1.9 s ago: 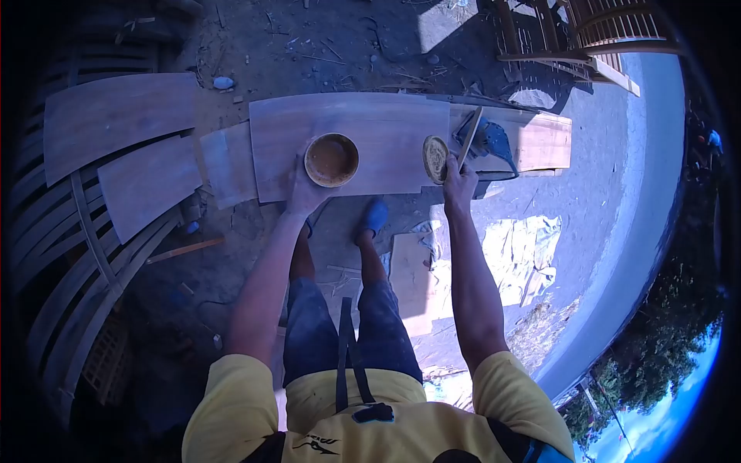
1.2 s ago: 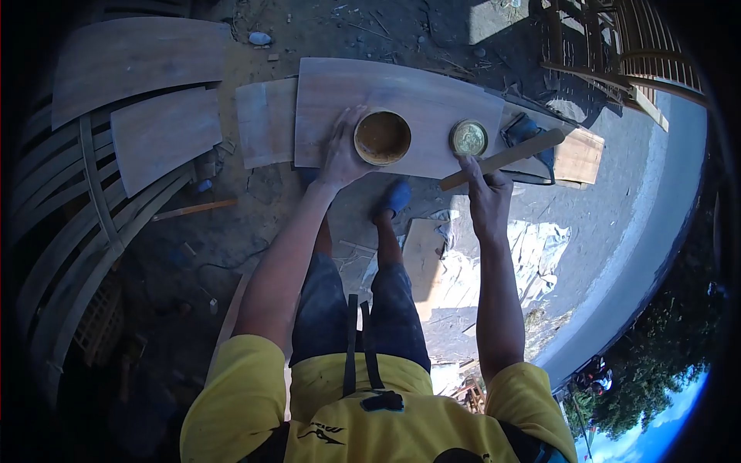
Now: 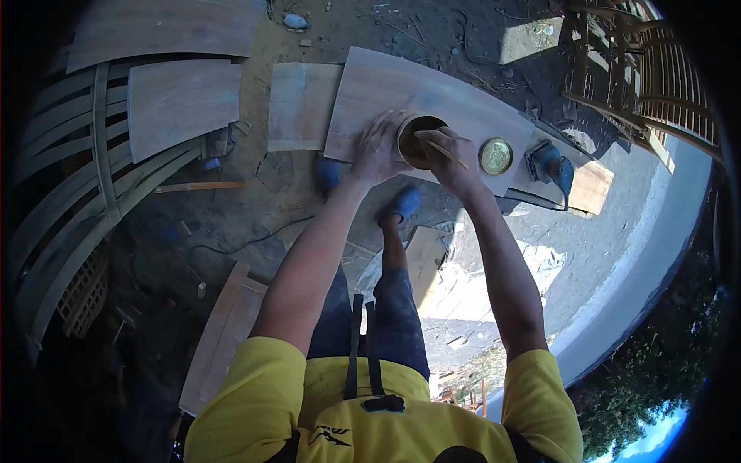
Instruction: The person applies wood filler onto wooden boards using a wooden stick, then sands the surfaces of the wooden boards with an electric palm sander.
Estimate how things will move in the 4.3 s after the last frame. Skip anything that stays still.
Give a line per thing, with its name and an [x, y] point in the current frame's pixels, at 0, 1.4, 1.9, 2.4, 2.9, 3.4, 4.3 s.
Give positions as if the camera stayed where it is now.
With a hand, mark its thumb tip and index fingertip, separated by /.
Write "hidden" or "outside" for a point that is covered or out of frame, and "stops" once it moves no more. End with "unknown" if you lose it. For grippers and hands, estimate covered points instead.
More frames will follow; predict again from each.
flat wooden stick: [446, 153] [484, 154] [477, 164] [470, 150] [445, 191] [425, 200] [351, 150]
left hand: [414, 161]/[408, 112] [404, 174]/[382, 135] [346, 282]/[327, 259] [338, 279]/[312, 250] [311, 270]/[295, 243] [316, 273]/[298, 249] [314, 273]/[296, 250]
right hand: [429, 140]/[422, 132] [468, 147]/[462, 141] [462, 154]/[458, 145] [457, 146]/[453, 141] [431, 220]/[442, 177] [427, 261]/[417, 180] [348, 168]/[356, 144]

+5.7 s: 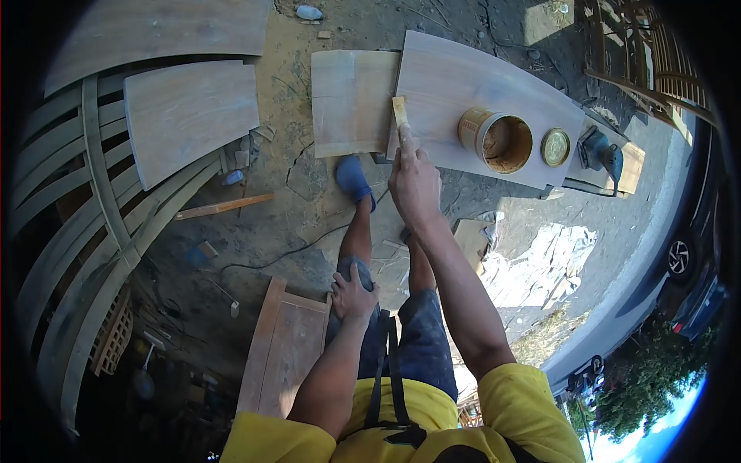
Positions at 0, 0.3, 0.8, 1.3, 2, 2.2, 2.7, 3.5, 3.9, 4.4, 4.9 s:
flat wooden stick: [404, 130] [410, 130] [418, 128] [409, 129] [402, 130] [407, 128] [413, 131] [512, 147] [523, 163] [564, 149] [524, 107]
right hand: [398, 156]/[406, 127] [406, 153]/[413, 127] [413, 153]/[419, 127] [405, 158]/[411, 131] [401, 162]/[405, 136] [406, 156]/[409, 133] [412, 157]/[415, 134] [526, 168]/[524, 174] [539, 173]/[528, 165] [569, 170]/[557, 159] [527, 127]/[527, 108]

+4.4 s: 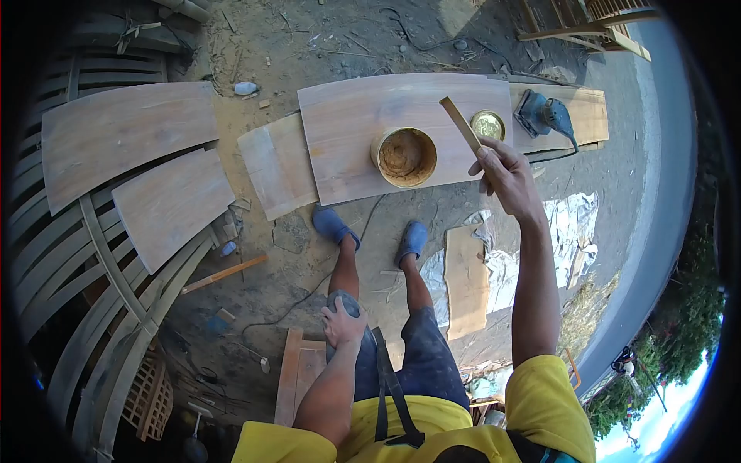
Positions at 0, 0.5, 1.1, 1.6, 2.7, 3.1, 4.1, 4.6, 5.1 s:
flat wooden stick: [468, 133] [427, 109] [426, 109] [433, 114] [417, 109] [421, 107] [431, 110] [422, 108] [435, 165]
right hand: [477, 152]/[467, 147] [437, 127]/[430, 108] [433, 131]/[429, 111] [442, 128]/[438, 108] [427, 129]/[421, 109] [430, 130]/[426, 108] [437, 129]/[433, 111] [430, 128]/[425, 110] [461, 180]/[460, 177]

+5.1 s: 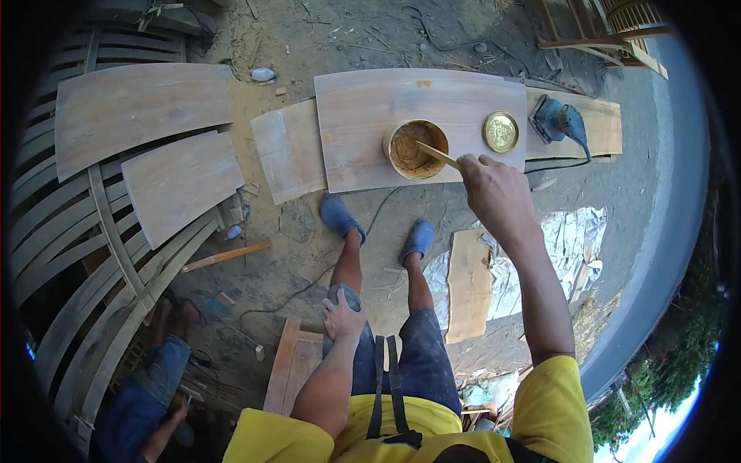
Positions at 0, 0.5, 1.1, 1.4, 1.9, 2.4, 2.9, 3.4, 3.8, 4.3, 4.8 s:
flat wooden stick: [446, 159] [425, 158] [457, 157] [469, 121] [447, 105] [449, 105] [436, 158] [420, 161] [430, 167] [482, 120] [449, 110]
right hand: [471, 175]/[471, 173] [444, 162]/[444, 160] [479, 167]/[471, 165] [474, 137]/[472, 119] [451, 127]/[450, 109] [454, 127]/[452, 108] [465, 172]/[461, 165] [445, 167]/[441, 165] [449, 170]/[444, 169] [497, 144]/[491, 128] [453, 128]/[452, 110]

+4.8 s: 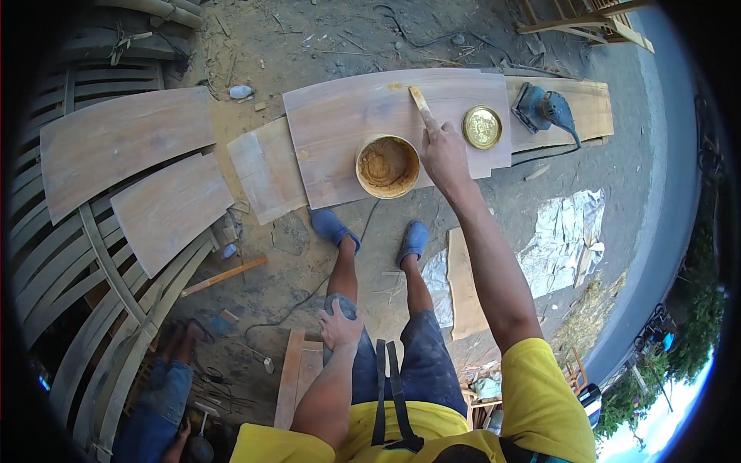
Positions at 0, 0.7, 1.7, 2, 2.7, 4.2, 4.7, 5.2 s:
flat wooden stick: [424, 111] [425, 103] [417, 110] [425, 105] [425, 103] [445, 108] [413, 103] [413, 105]
right hand: [429, 130]/[427, 111] [430, 126]/[428, 106] [424, 132]/[420, 111] [431, 128]/[427, 106] [433, 124]/[430, 105] [450, 126]/[447, 110] [421, 124]/[417, 107] [423, 130]/[417, 113]

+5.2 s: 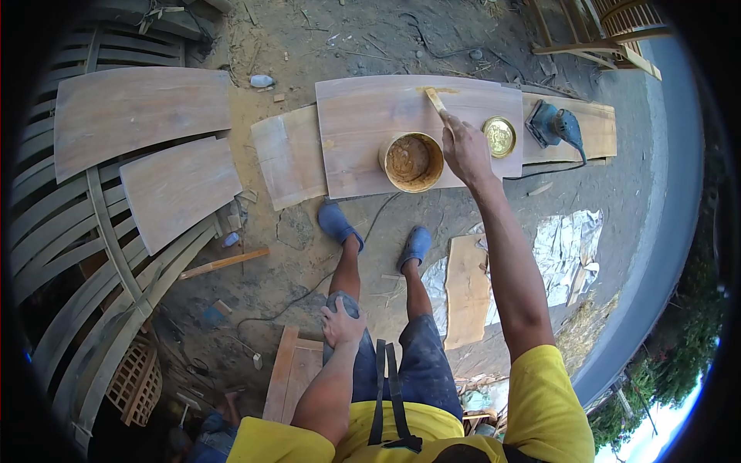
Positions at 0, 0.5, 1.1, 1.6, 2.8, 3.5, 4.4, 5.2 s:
round can of wood filler: [411, 161] [411, 161] [409, 161] [409, 161] [423, 167] [403, 171] [405, 163] [616, 171]
gold metal can lid: [498, 138] [498, 138] [498, 138] [498, 138] [480, 147] [389, 171] [394, 162] [625, 173]
flat wooden stick: [440, 109] [473, 134] [416, 162] [408, 158] [512, 141] [375, 188] [391, 163] [623, 165]
left hand: [361, 315]/[337, 299] [360, 313]/[336, 298] [362, 313]/[338, 298] [358, 304]/[334, 289] [402, 254]/[383, 242] [389, 274]/[367, 260] [396, 327]/[371, 314] [406, 325]/[388, 310]
right hand: [447, 133]/[443, 116] [480, 166]/[482, 141] [393, 173]/[415, 130] [399, 187]/[429, 125] [498, 165]/[502, 158] [393, 203]/[379, 164] [394, 186]/[389, 132] [610, 184]/[633, 153]

